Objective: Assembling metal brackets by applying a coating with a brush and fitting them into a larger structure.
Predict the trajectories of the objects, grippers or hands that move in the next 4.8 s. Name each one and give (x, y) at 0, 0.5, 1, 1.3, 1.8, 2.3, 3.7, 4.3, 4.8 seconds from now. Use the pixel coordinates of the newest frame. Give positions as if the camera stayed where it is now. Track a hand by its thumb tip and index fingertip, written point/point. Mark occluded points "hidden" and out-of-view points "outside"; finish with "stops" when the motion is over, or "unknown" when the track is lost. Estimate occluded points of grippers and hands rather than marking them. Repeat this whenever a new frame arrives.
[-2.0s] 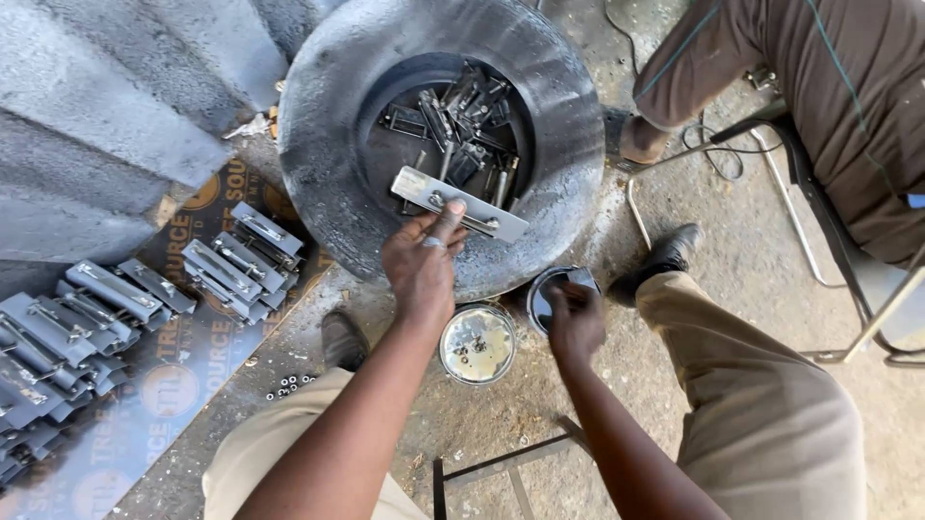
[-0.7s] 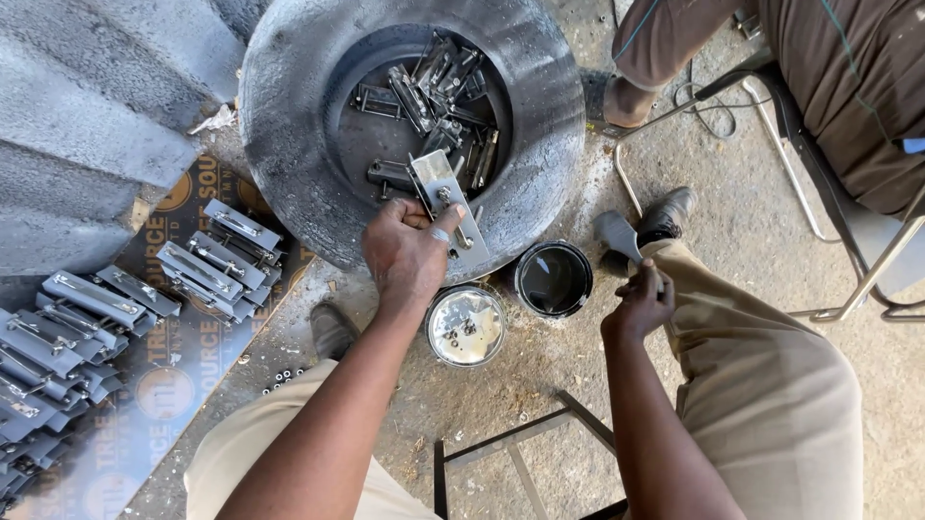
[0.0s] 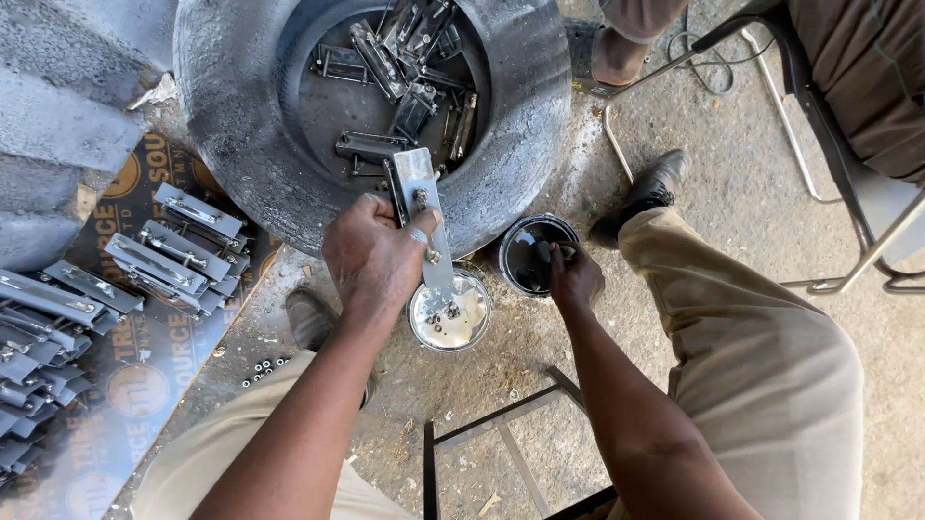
grey metal bracket with bolts: (422, 220) (426, 226) (428, 219) (427, 207) (438, 214) (435, 230) (434, 190) (432, 183) (442, 199)
grey paintbrush: (556, 251) (555, 252) (577, 229) (532, 177) (532, 156) (523, 179) (562, 269) (622, 297) (611, 318)
left hand: (438, 220)/(408, 223) (438, 222)/(406, 225) (441, 231)/(408, 227) (435, 242)/(411, 228) (442, 254)/(420, 243) (446, 243)/(426, 236) (413, 214)/(403, 173) (416, 210)/(397, 170) (416, 214)/(410, 179)
right hand: (552, 244)/(556, 249) (553, 245)/(557, 250) (613, 213)/(601, 227) (564, 149)/(547, 165) (549, 149)/(541, 159) (534, 156)/(534, 182) (574, 330)/(554, 296) (621, 380)/(594, 317) (643, 384)/(587, 339)

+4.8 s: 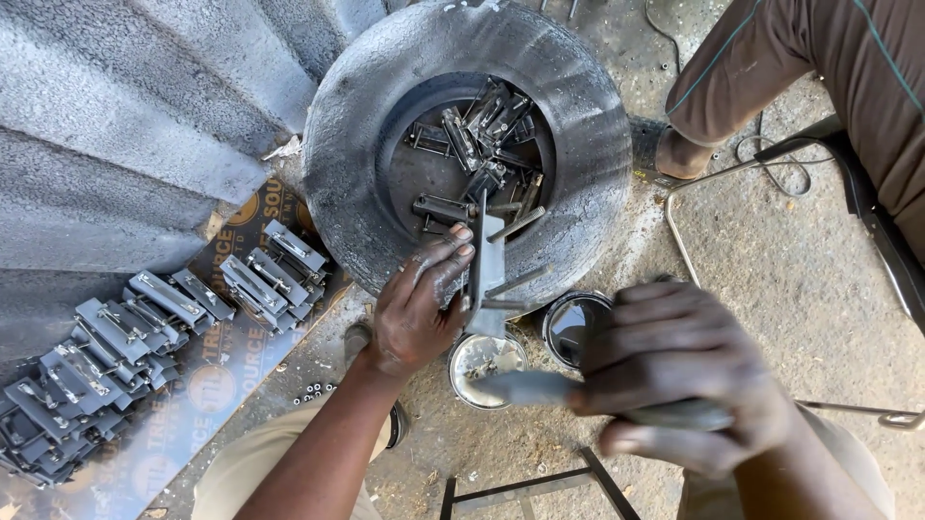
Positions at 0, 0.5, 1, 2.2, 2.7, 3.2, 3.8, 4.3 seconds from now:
grey metal bracket with bolts: (488, 270) (496, 275) (508, 294) (488, 270) (481, 267) (479, 264) (464, 251) (453, 246)
grey paintbrush: (593, 397) (639, 251) (606, 240) (604, 320) (592, 330) (624, 322) (639, 352) (591, 376)
left hand: (464, 279)/(464, 251) (477, 284)/(483, 259) (490, 301)/(488, 273) (475, 282)/(458, 252) (478, 277)/(459, 246) (468, 274)/(456, 240) (448, 271)/(438, 234) (447, 281)/(433, 238)
right hand: (605, 456)/(574, 412) (669, 210)/(682, 256) (610, 208)/(626, 249) (601, 318)/(604, 313) (585, 332)/(590, 329) (607, 309)/(615, 312) (677, 324)/(684, 380) (597, 334)/(622, 400)

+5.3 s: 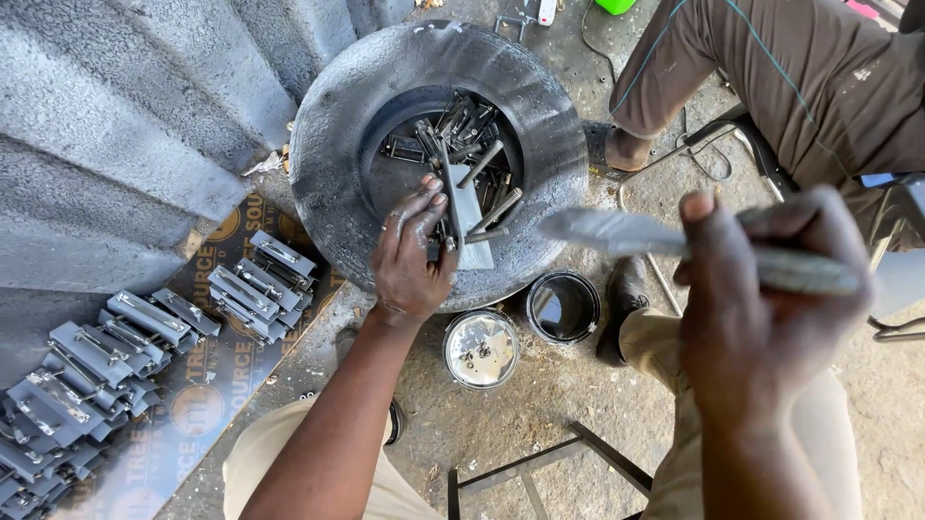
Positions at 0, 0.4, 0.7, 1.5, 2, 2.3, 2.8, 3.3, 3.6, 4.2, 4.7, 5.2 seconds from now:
grey metal bracket with bolts: (465, 214) (486, 228) (505, 249) (522, 260) (526, 260) (527, 258) (524, 251) (526, 249) (532, 247) (497, 225) (483, 209) (465, 219)
grey paintbrush: (687, 248) (620, 187) (652, 175) (667, 209) (628, 182) (615, 178) (687, 164) (655, 171) (655, 170) (632, 188) (639, 207) (617, 199)
left hand: (453, 233)/(439, 204) (473, 250)/(465, 214) (485, 271)/(483, 222) (509, 260)/(508, 240) (513, 267)/(511, 244) (515, 258)/(511, 238) (509, 261)/(507, 236) (513, 258)/(513, 236) (517, 249)/(522, 234) (492, 233)/(479, 215) (469, 221)/(465, 200) (460, 230)/(453, 200)
right hand: (701, 188)/(740, 252) (609, 153)/(642, 175) (645, 137)/(681, 172) (696, 183)/(707, 216) (637, 154)/(644, 176) (622, 150)/(631, 173) (676, 141)/(702, 180) (610, 173)/(631, 198) (620, 159)/(629, 193) (616, 173)/(624, 202) (610, 204)/(627, 243) (595, 216)/(601, 232)

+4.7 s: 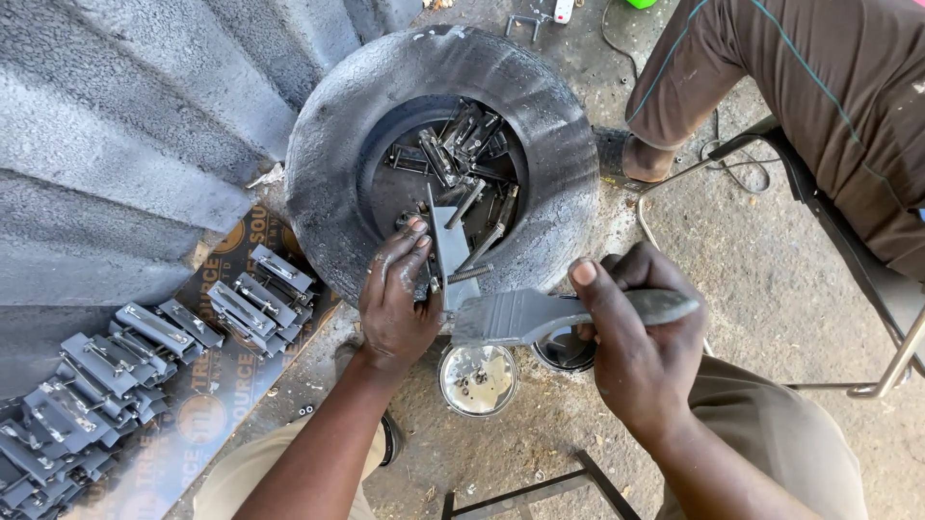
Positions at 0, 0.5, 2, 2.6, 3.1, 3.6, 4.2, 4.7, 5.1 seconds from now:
grey metal bracket with bolts: (451, 250) (442, 253) (413, 239) (409, 233) (401, 237) (415, 237) (442, 250) (453, 260) (451, 266)
grey paintbrush: (571, 311) (547, 296) (600, 337) (584, 337) stops
small steel hex nut: hidden hidden hidden hidden hidden hidden (508, 210) (513, 227) (507, 229)
left hand: (436, 263)/(430, 241) (438, 264)/(426, 234) (412, 232)/(398, 252) (404, 225)/(401, 243) (397, 230)/(391, 249) (400, 227)/(410, 227) (424, 234)/(438, 243) (435, 247)/(444, 255) (440, 247)/(449, 255)
right hand: (579, 262)/(599, 307) (563, 273)/(572, 290) (618, 337)/(617, 350) (510, 374)/(511, 367) (483, 387)/(480, 368) (517, 292)/(512, 294) (517, 224)/(516, 197) (522, 232)/(516, 211) (510, 242)/(505, 218)

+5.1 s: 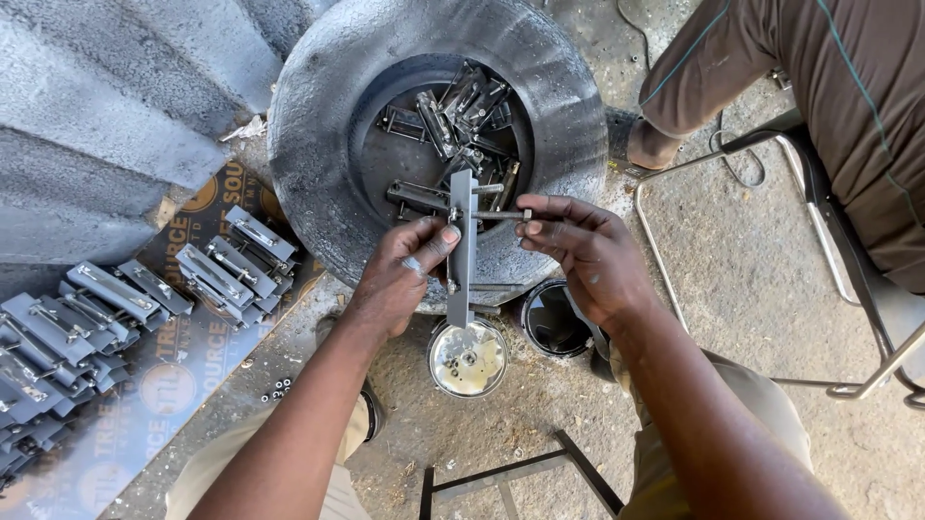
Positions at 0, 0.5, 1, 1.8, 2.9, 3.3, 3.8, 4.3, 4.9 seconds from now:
grey metal bracket with bolts: (461, 248) (461, 249) (468, 256) (466, 252) (463, 252) (462, 252) (463, 251) (463, 255) (429, 224)
small steel hex nut: (528, 214) (524, 217) (538, 225) (526, 220) (525, 224) (525, 221) (516, 222) (526, 225) (476, 178)
left hand: (451, 228)/(459, 236) (455, 230)/(465, 236) (460, 234)/(475, 239) (455, 232)/(471, 235) (456, 233)/(473, 237) (455, 233)/(470, 233) (456, 235)/(470, 233) (455, 236)/(470, 238) (414, 206)/(424, 210)
right hand: (530, 228)/(525, 202) (525, 222)/(514, 211) (563, 188)/(533, 257) (534, 215)/(519, 241) (527, 206)/(518, 250) (539, 201)/(520, 241) (524, 220)/(532, 240) (559, 195)/(539, 200) (510, 262)/(493, 236)

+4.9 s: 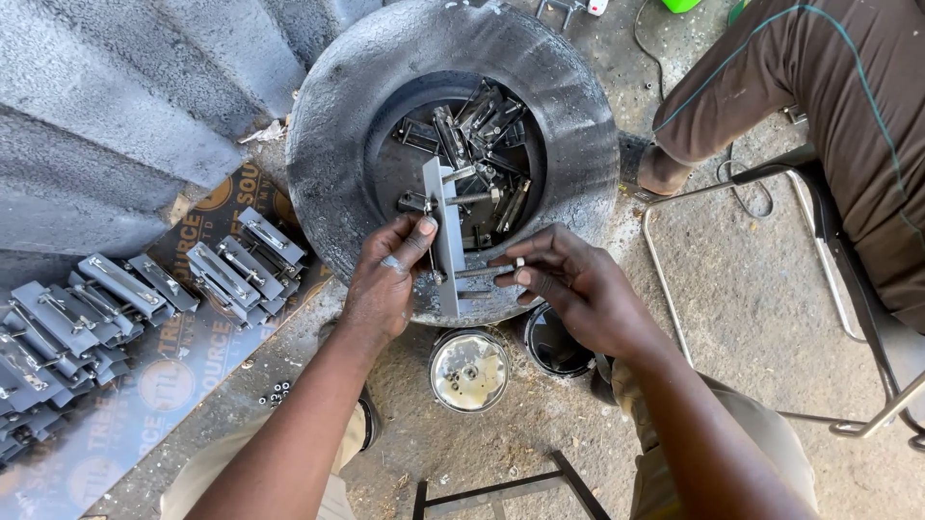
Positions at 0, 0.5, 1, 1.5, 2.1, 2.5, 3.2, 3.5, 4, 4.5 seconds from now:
small steel hex nut: (494, 195) (494, 198) (503, 207) stops
small steel hex nut: (519, 264) (512, 270) (516, 279) (518, 284) (509, 283) (510, 280) stops
right hand: (524, 279)/(508, 253) (519, 281)/(504, 264) (518, 249)/(508, 311) (521, 293)/(507, 276) (506, 278)/(506, 308) (510, 273)/(511, 301) (507, 265)/(509, 315) (510, 265)/(507, 299) (498, 288)/(504, 270) (520, 255)/(511, 287)

